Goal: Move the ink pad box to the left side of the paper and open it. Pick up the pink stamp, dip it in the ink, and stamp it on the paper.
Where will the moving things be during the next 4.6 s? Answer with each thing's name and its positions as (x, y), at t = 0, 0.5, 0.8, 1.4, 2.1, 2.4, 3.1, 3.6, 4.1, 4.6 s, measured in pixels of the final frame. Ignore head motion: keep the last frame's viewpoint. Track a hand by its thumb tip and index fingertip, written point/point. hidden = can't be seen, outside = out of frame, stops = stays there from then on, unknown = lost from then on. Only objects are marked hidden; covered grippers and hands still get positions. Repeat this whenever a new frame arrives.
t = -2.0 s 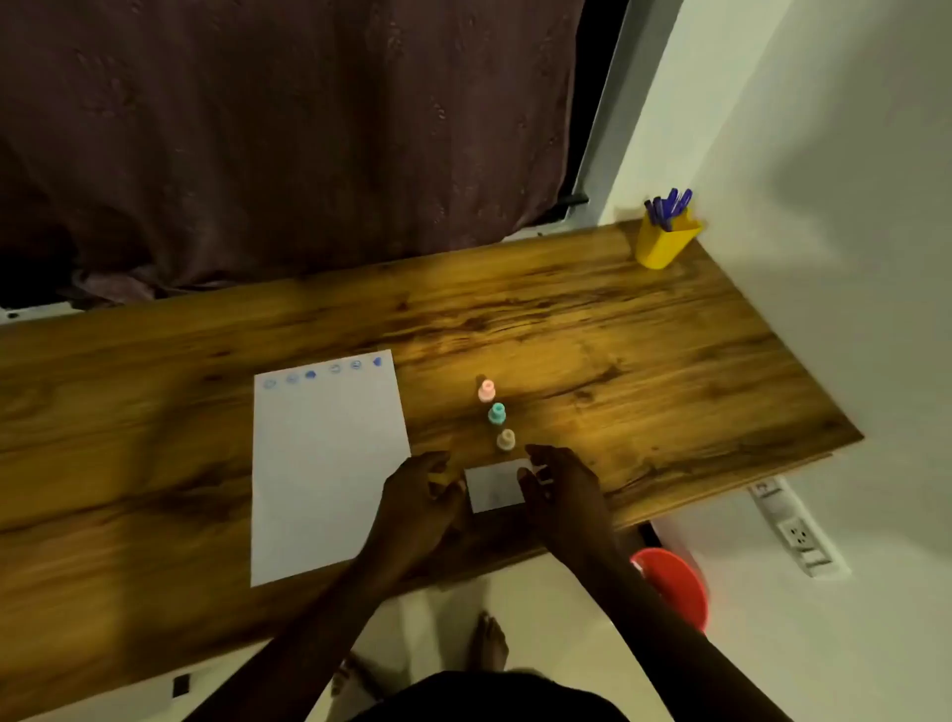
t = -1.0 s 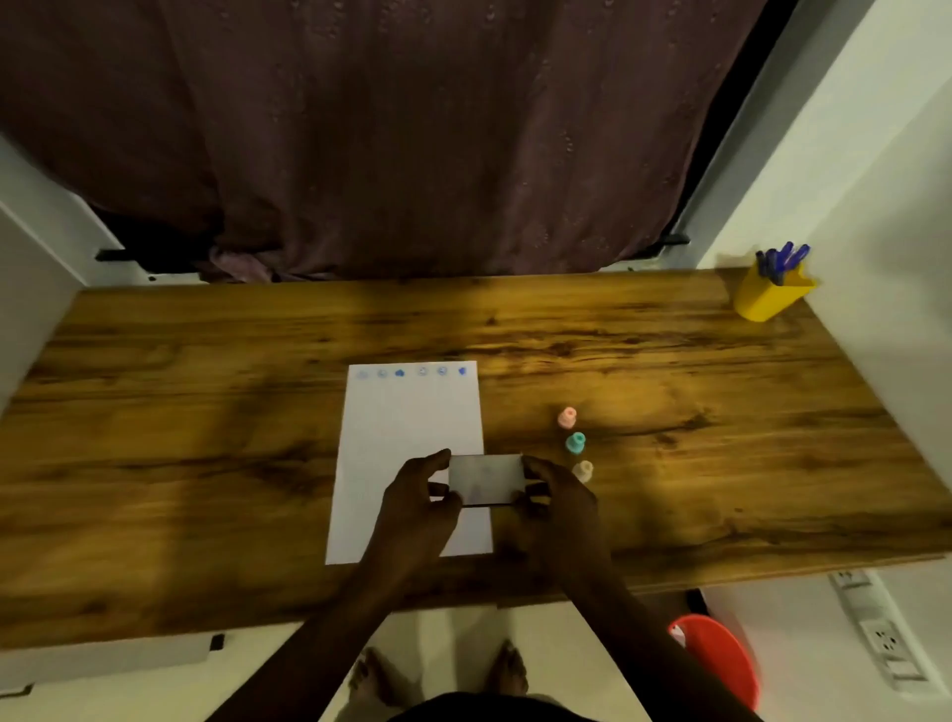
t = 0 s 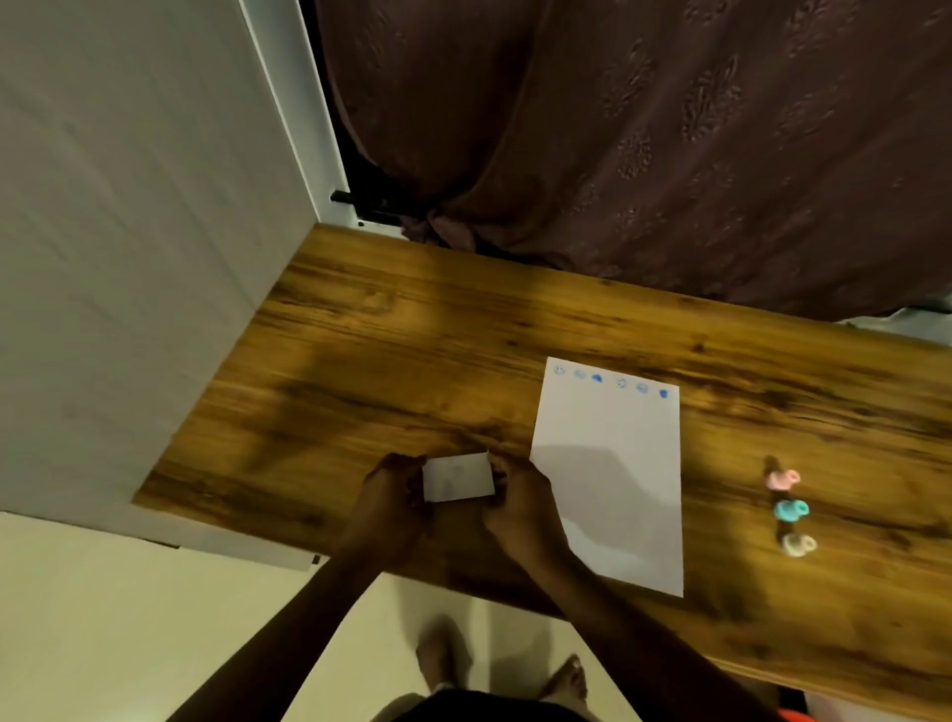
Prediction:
pink stamp: (782, 479) (782, 479) (782, 479) (782, 479) (782, 479) (782, 479) (791, 477) (761, 448) (680, 448) (564, 427)
pink stamp cap: hidden hidden hidden hidden hidden hidden hidden hidden (682, 448) (501, 417)
left hand: (426, 508)/(426, 473) (429, 492)/(435, 461) (422, 471)/(439, 455) (429, 427)/(437, 422) (450, 419)/(452, 410) (570, 442)/(569, 429) (731, 499)/(733, 488) (731, 475)/(725, 437) (686, 465)/(685, 435) (514, 431)/(512, 423)
right hand: (473, 491)/(486, 453) (472, 486)/(489, 445) (477, 487)/(493, 442) (481, 486)/(500, 435) (522, 471)/(537, 436) (630, 464)/(643, 439) (796, 480)/(806, 458) (779, 445)/(779, 454) (703, 422)/(681, 449) (567, 422)/(572, 421)

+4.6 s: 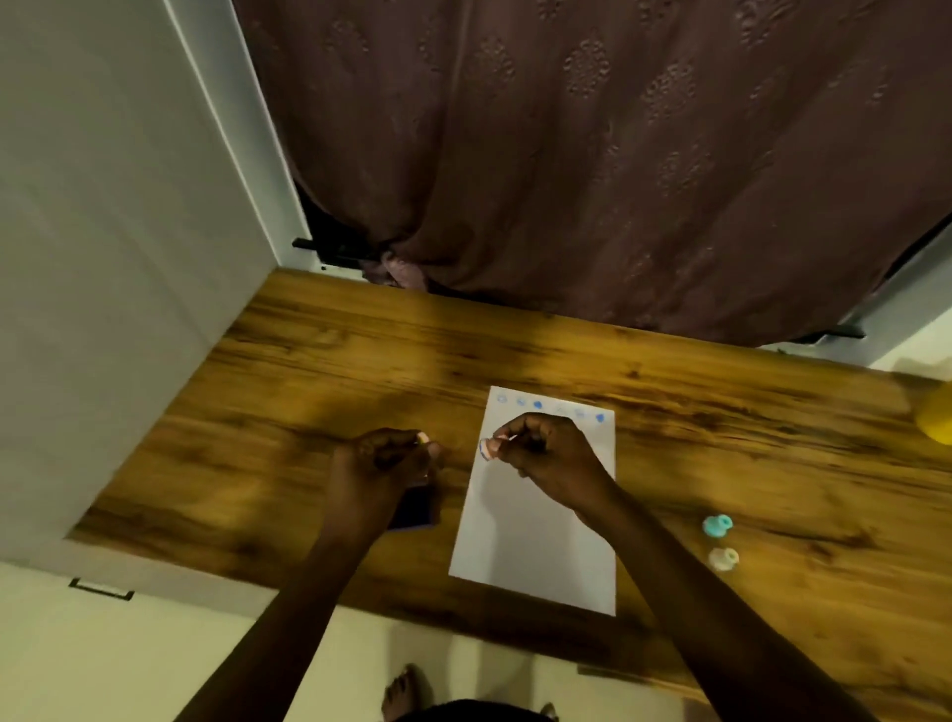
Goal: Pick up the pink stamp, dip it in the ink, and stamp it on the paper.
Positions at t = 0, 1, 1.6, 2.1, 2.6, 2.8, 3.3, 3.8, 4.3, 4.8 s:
pink stamp: (491, 448) (415, 498) (469, 425) (502, 407) (502, 410) (502, 409) (523, 392) (581, 473) (608, 507) (699, 549)
pink stamp cap: (422, 438) (359, 447) (391, 440) (402, 442) (406, 438) (413, 438) (451, 433) (561, 470) (602, 505) (690, 547)
left hand: (436, 451)/(432, 442) (365, 453)/(361, 452) (400, 451)/(395, 442) (412, 455)/(406, 446) (417, 451)/(412, 442) (423, 450)/(418, 440) (458, 445)/(455, 435) (565, 488)/(566, 459) (604, 524)/(610, 494) (655, 565)/(654, 528)
right hand: (487, 441)/(495, 441) (410, 509)/(414, 489) (461, 418)/(473, 431) (495, 408)/(506, 400) (494, 415)/(507, 403) (494, 413)/(507, 402) (522, 395)/(523, 395) (579, 471)/(572, 464) (620, 501)/(607, 507) (706, 547)/(702, 553)

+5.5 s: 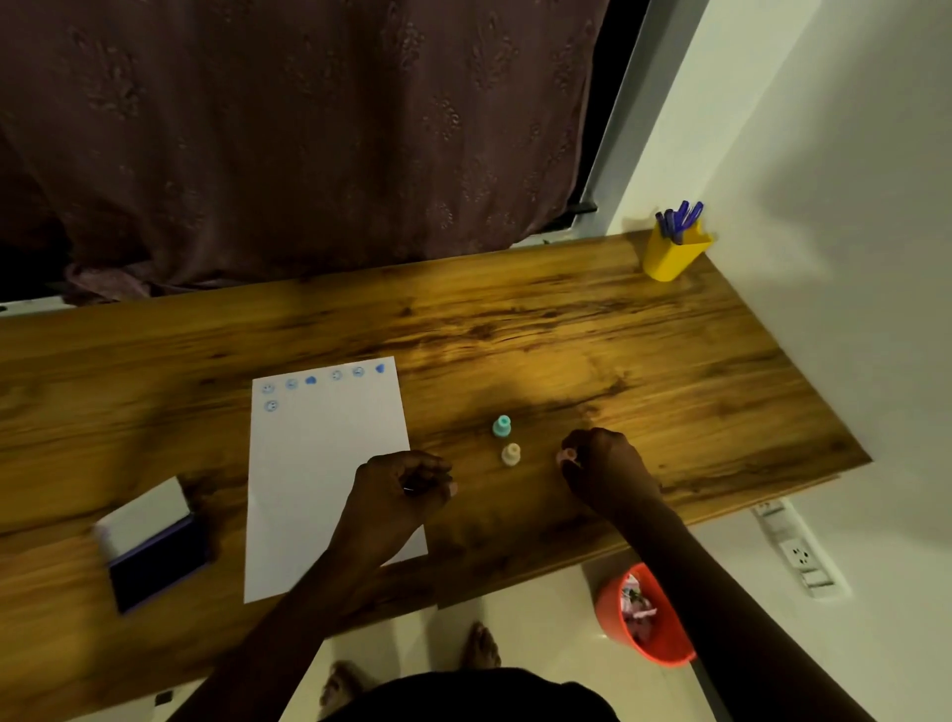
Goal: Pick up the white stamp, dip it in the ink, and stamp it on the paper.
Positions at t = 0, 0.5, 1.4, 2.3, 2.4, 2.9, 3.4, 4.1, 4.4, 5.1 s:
white stamp: (510, 454) (510, 454) (405, 458) (220, 513) (187, 539) (142, 579) (173, 523) (214, 450) (303, 388) (303, 396)
white stamp cap: hidden hidden (391, 459) (102, 519) (70, 534) outside outside (80, 513) (139, 495) (154, 476)
left hand: (456, 486)/(452, 470) (451, 475)/(449, 460) (383, 474)/(382, 445) (104, 532)/(104, 521) (74, 549)/(75, 539) outside outside/(0, 559) (82, 526)/(81, 512) (139, 510)/(139, 495) (160, 488)/(152, 473)
right hand: (565, 456)/(562, 451) (511, 450)/(526, 429) (398, 442)/(400, 455) (190, 530)/(205, 508) (152, 553)/(170, 535) (120, 591)/(121, 552) (117, 605)/(125, 583) (177, 463)/(204, 459) (282, 392)/(299, 387) (281, 401)/(296, 383)

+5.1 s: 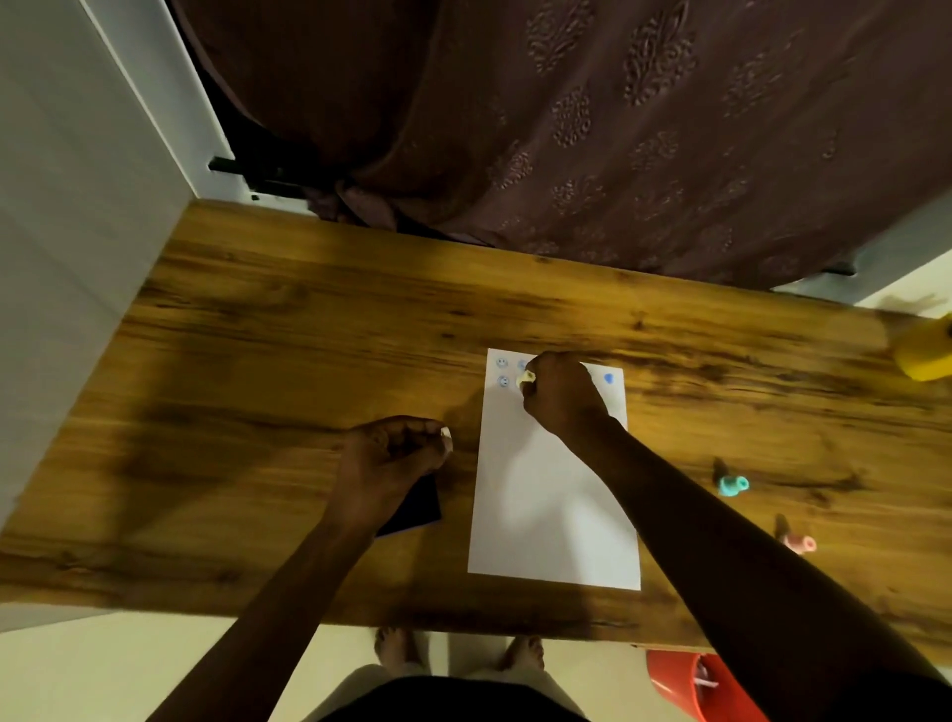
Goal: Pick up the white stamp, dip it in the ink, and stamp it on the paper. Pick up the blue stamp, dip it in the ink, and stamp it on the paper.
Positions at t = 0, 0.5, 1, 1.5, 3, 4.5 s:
white stamp: (527, 380) (532, 372) (596, 434) (644, 487) (832, 547) (831, 547)
blue stamp: (733, 485) (733, 485) (733, 485) (733, 485) (733, 485) (704, 470)
white stamp cap: (446, 433) (460, 427) (540, 448) (627, 482) hidden hidden
left hand: (446, 445)/(448, 430) (462, 442)/(461, 429) (535, 459)/(540, 442) (620, 492)/(629, 469) (736, 538)/(762, 523) (685, 506)/(686, 471)
right hand: (522, 383)/(535, 368) (523, 377)/(539, 367) (607, 444)/(597, 432) (654, 499)/(644, 473) (843, 559)/(832, 536) (723, 460)/(715, 474)

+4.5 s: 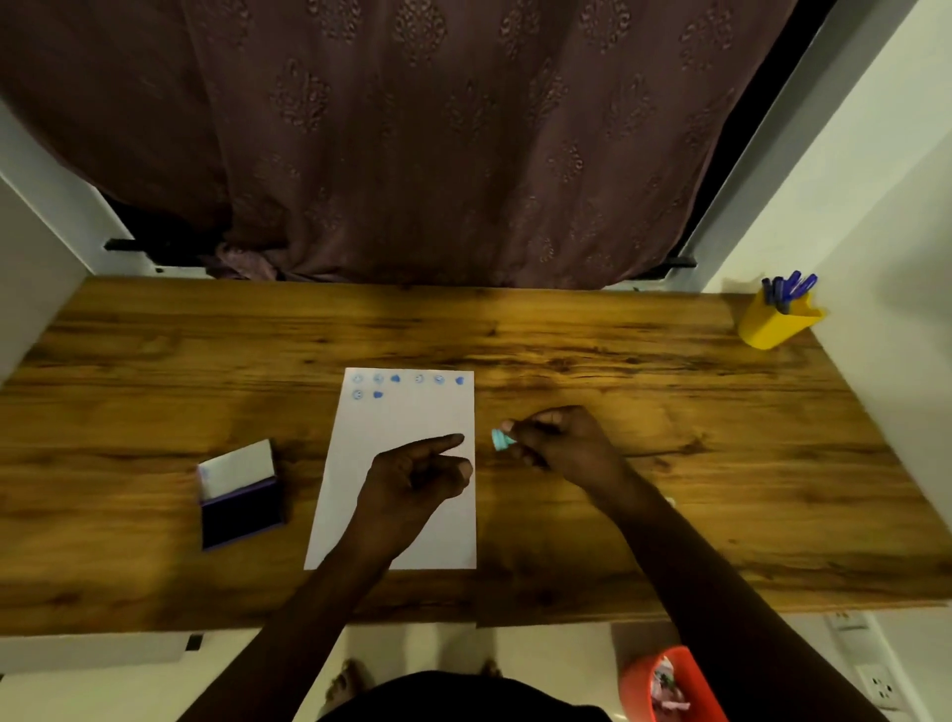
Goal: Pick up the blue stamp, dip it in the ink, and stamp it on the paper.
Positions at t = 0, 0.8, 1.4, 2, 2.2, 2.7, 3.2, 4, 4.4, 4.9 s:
blue stamp: (503, 439) (353, 460) (258, 507) (248, 515) (249, 515) (374, 392) (392, 387) (394, 386) (401, 359) (424, 471)
blue stamp cap: (497, 439) (278, 446) (156, 479) (182, 462) (186, 451) (233, 439) (240, 446) (240, 431) (276, 437) (401, 467)
left hand: (467, 468)/(464, 437) (280, 457)/(283, 445) (150, 496)/(161, 478) (178, 475)/(184, 460) (182, 465)/(188, 448) (230, 451)/(239, 438) (237, 456)/(250, 446) (238, 442)/(246, 430) (277, 450)/(279, 432) (400, 485)/(404, 451)
right hand: (504, 425)/(507, 441) (346, 470)/(351, 446) (250, 518)/(254, 490) (263, 522)/(261, 525) (261, 515)/(264, 517) (364, 395)/(378, 389) (383, 390)/(397, 376) (383, 386)/(400, 368) (397, 357)/(395, 359) (417, 474)/(416, 456)

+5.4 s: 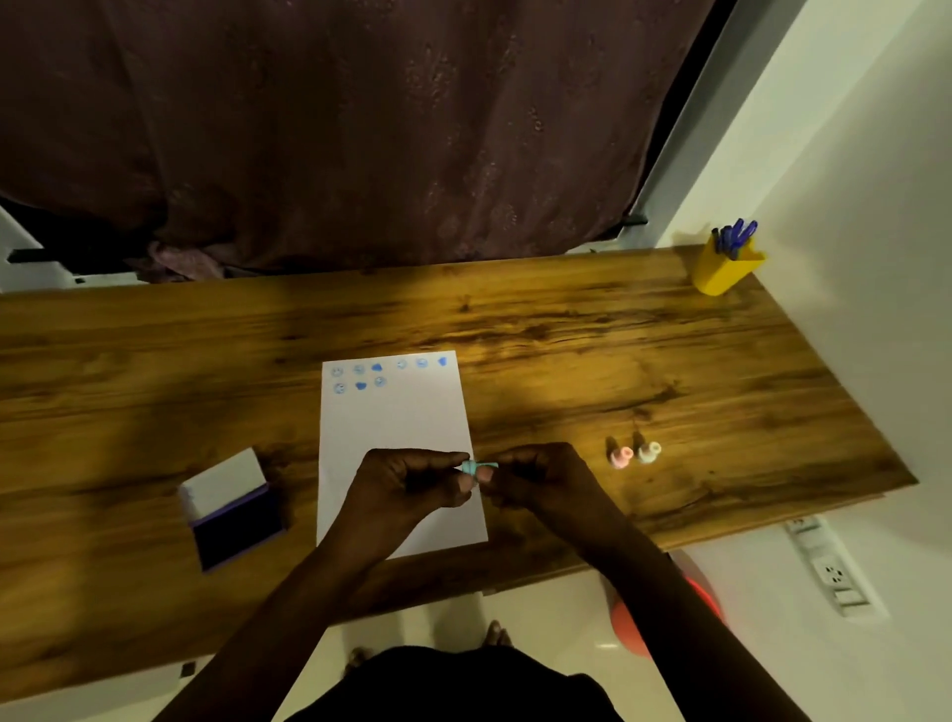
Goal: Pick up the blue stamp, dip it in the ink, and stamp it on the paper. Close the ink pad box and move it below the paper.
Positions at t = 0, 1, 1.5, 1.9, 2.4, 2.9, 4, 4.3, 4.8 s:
ink pad box with white lid: (232, 508) (232, 508) (232, 508) (232, 508) (232, 508) (232, 508) (229, 505) (227, 515) (231, 537)
blue stamp: (473, 467) (646, 483) stops
left hand: (467, 479)/(470, 442) (548, 493)/(550, 469) (539, 483)/(544, 459) (468, 460)/(470, 442) (302, 500)/(298, 487) (174, 532)/(162, 518) (182, 522)/(185, 506) (177, 528)/(180, 518) (176, 540)/(184, 530)
right hand: (484, 466)/(476, 465) (646, 487)/(654, 479) (645, 479)/(660, 458) (547, 434)/(545, 428) (369, 458)/(368, 453) (270, 467)/(270, 455) (266, 475)/(267, 463) (264, 483)/(269, 472) (276, 505)/(268, 500)

